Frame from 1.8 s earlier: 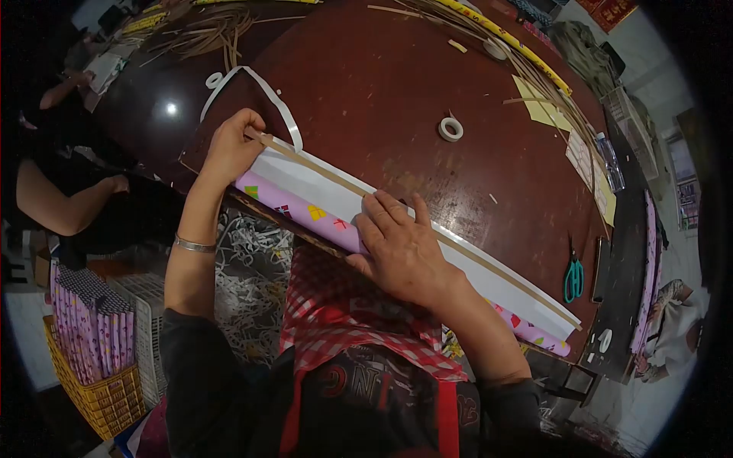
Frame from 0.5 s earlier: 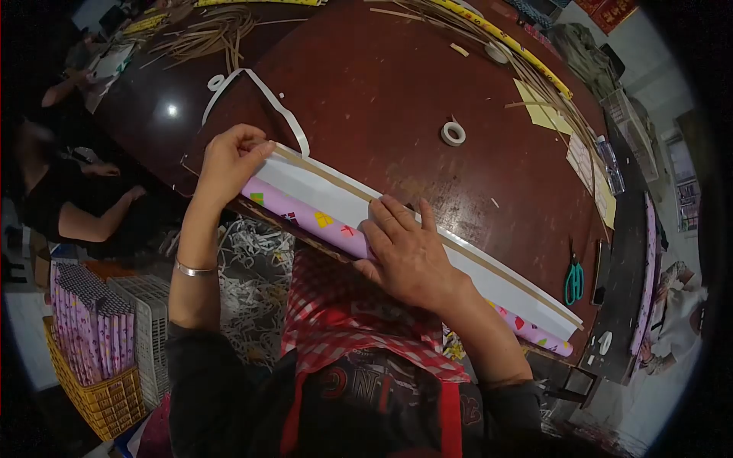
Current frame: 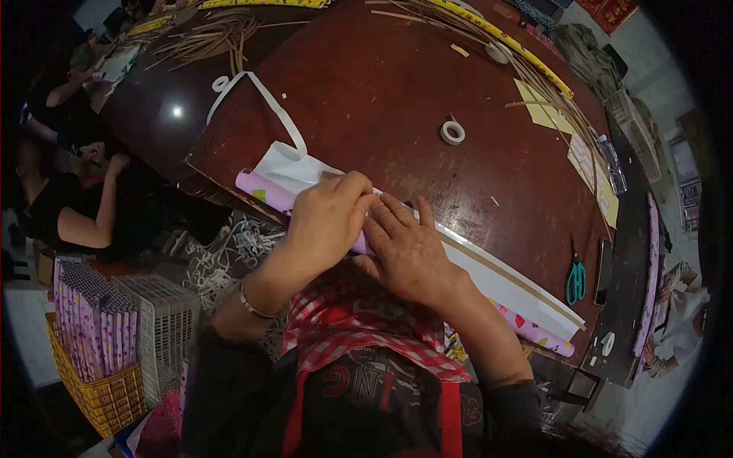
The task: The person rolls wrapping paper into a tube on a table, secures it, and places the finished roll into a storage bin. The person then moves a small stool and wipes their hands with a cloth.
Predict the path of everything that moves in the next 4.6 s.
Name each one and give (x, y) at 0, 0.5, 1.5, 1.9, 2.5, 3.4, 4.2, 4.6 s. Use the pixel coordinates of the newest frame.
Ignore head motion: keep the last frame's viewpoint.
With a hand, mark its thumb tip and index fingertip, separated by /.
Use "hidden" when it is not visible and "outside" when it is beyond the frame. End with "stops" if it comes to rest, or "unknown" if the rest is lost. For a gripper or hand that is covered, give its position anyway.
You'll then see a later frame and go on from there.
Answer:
long brown paper strip: (441, 237) (443, 237) (407, 216) (407, 212) stops
left hand: (370, 198)/(365, 192) (383, 215)/(381, 206) (271, 121)/(273, 126) (278, 144)/(273, 133) (275, 146)/(270, 143) (280, 149)/(273, 143) (278, 146)/(271, 138) (282, 143)/(276, 136)
right hand: (362, 257)/(371, 219) (363, 258)/(367, 220) (365, 261)/(373, 223) (366, 261)/(374, 224) (367, 261)/(374, 224) (364, 261)/(372, 218) (312, 235)/(324, 190) (309, 230)/(320, 187)

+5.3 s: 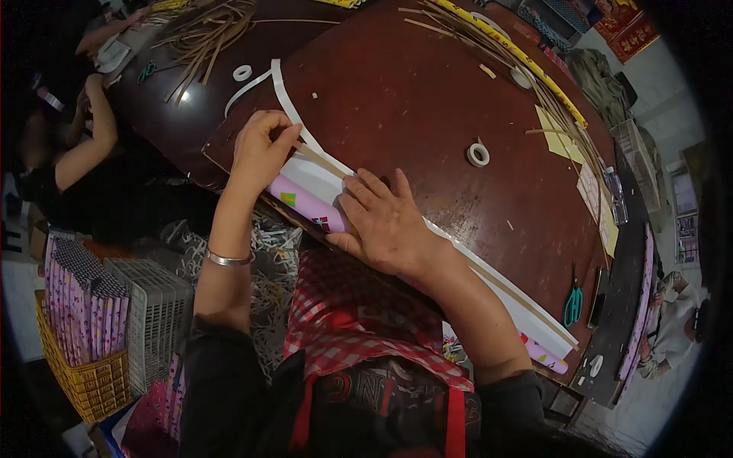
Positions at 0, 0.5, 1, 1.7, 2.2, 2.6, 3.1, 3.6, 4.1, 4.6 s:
purple patterned wrapping paper roll: (417, 254) (418, 254) (417, 254) (418, 256) (419, 255) (418, 254) (434, 272) (453, 296) (469, 307) (463, 302)
white tape backing strip: (282, 94) (254, 97) (229, 104) (224, 118) stops
left hand: (298, 128)/(292, 130) (269, 122)/(263, 124) (247, 125)/(238, 125) (218, 134)/(213, 135) (352, 221)/(350, 174) (317, 192)/(308, 152) (331, 234)/(326, 169) (320, 225)/(316, 174) (321, 221)/(303, 189) (318, 222)/(305, 191)
right hand: (336, 238)/(349, 195) (334, 238)/(348, 194) (333, 239)/(347, 196) (333, 240)/(347, 196) (332, 238)/(344, 192) (335, 238)/(348, 195) (332, 241)/(348, 203) (436, 312)/(458, 277) (536, 368)/(567, 348) (497, 347)/(519, 323)

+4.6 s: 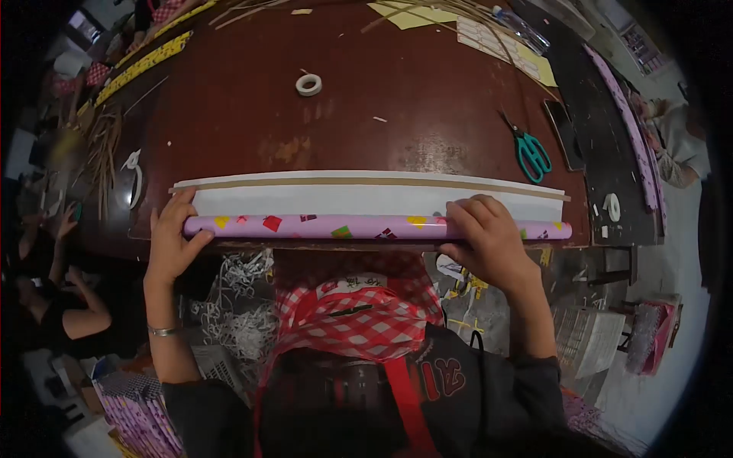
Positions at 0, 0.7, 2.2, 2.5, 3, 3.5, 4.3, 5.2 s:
purple patterned wrapping paper roll: (366, 224) (306, 213) (373, 213) (355, 220) (337, 223) (324, 225) (303, 213) (309, 213)
long brown paper strip: (366, 181) (345, 161) (359, 161) (357, 165) (359, 168) (353, 182) (347, 190) hidden
left hand: (210, 234)/(191, 218) (234, 227)/(224, 213) (246, 227)/(235, 204) (248, 233)/(236, 210) (249, 238)/(238, 210) (251, 242)/(233, 216) (247, 234)/(227, 204) (246, 233)/(226, 206)
right hand: (449, 250)/(451, 210) (451, 230)/(448, 208) (422, 236)/(439, 214) (432, 239)/(443, 217) (432, 241)/(446, 214) (429, 238)/(447, 210) (435, 229)/(451, 201) (441, 223)/(458, 196)

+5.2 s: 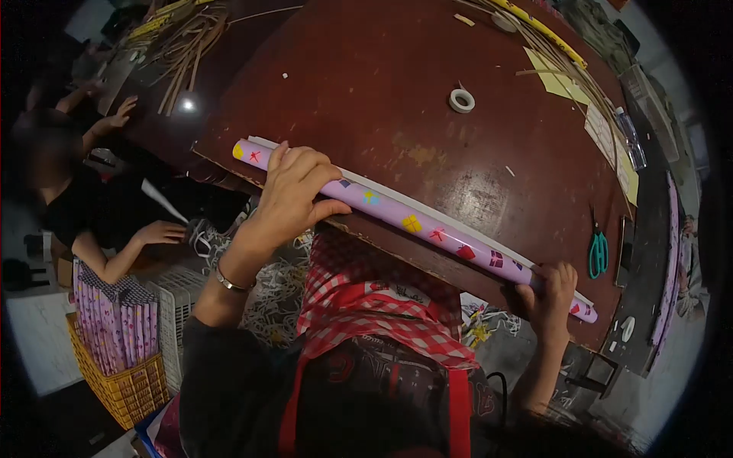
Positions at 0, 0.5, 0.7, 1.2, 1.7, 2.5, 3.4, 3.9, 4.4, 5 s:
purple patterned wrapping paper roll: (418, 224) (441, 234) (450, 240) (477, 259) (468, 281) (459, 238) (429, 220) stops
left hand: (344, 212)/(337, 176) (346, 210)/(335, 173) (345, 208)/(331, 172) (323, 199)/(317, 172) (318, 208)/(312, 187) (386, 198)/(386, 162) (292, 174)/(269, 130) (315, 183)/(313, 158) stops
right hand: (516, 286)/(539, 270) (515, 290)/(540, 275) (516, 289)/(538, 276) (511, 297)/(535, 287) (502, 317)/(523, 302) (503, 281)/(513, 257) (506, 274)/(514, 253) stops

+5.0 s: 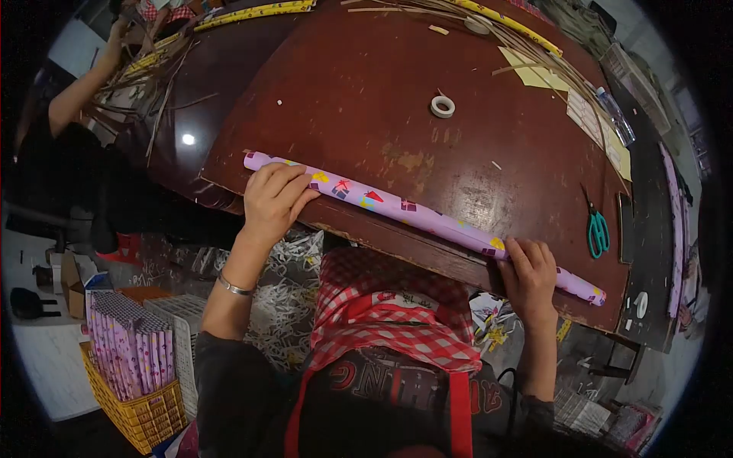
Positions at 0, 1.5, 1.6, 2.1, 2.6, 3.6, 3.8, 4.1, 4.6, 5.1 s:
purple patterned wrapping paper roll: (421, 216) (422, 215) (422, 214) (423, 216) (420, 214) (428, 218) (434, 221) (444, 223) (427, 205) (426, 203)
left hand: (313, 192)/(307, 176) (390, 242)/(385, 187) (374, 231)/(362, 176) (307, 193)/(303, 161) (311, 188)/(309, 172) (377, 231)/(379, 185) (420, 250)/(436, 212) (463, 249)/(479, 231) (371, 196)/(386, 183) (455, 230)/(471, 215)

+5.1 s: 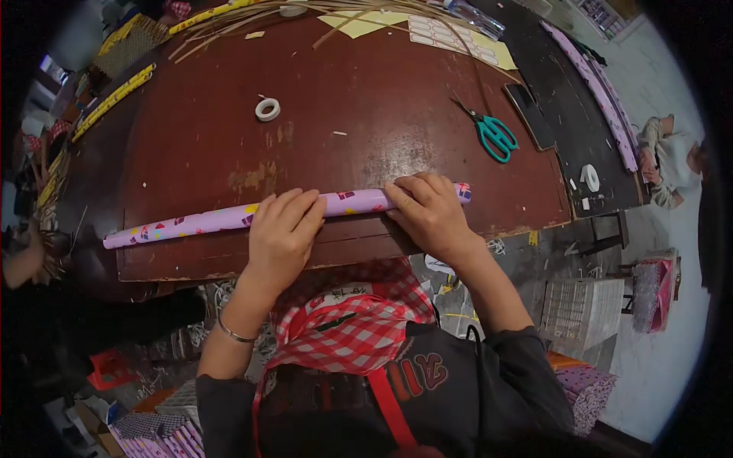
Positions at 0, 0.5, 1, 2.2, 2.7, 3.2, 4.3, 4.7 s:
purple patterned wrapping paper roll: (275, 212) (289, 211) (268, 213) (227, 220) (228, 225) (224, 239) (204, 419) outside
left hand: (317, 221)/(322, 199) (365, 215)/(371, 195) (365, 214)/(368, 195) (152, 246)/(143, 224) (138, 254)/(130, 234) (145, 271)/(132, 257) outside outside
right hand: (396, 212)/(388, 184) (441, 211)/(440, 184) (426, 210)/(429, 181) (401, 208)/(390, 184) (402, 208)/(393, 184) (405, 208)/(396, 184) (173, 266)/(146, 271) (170, 361)/(150, 371)

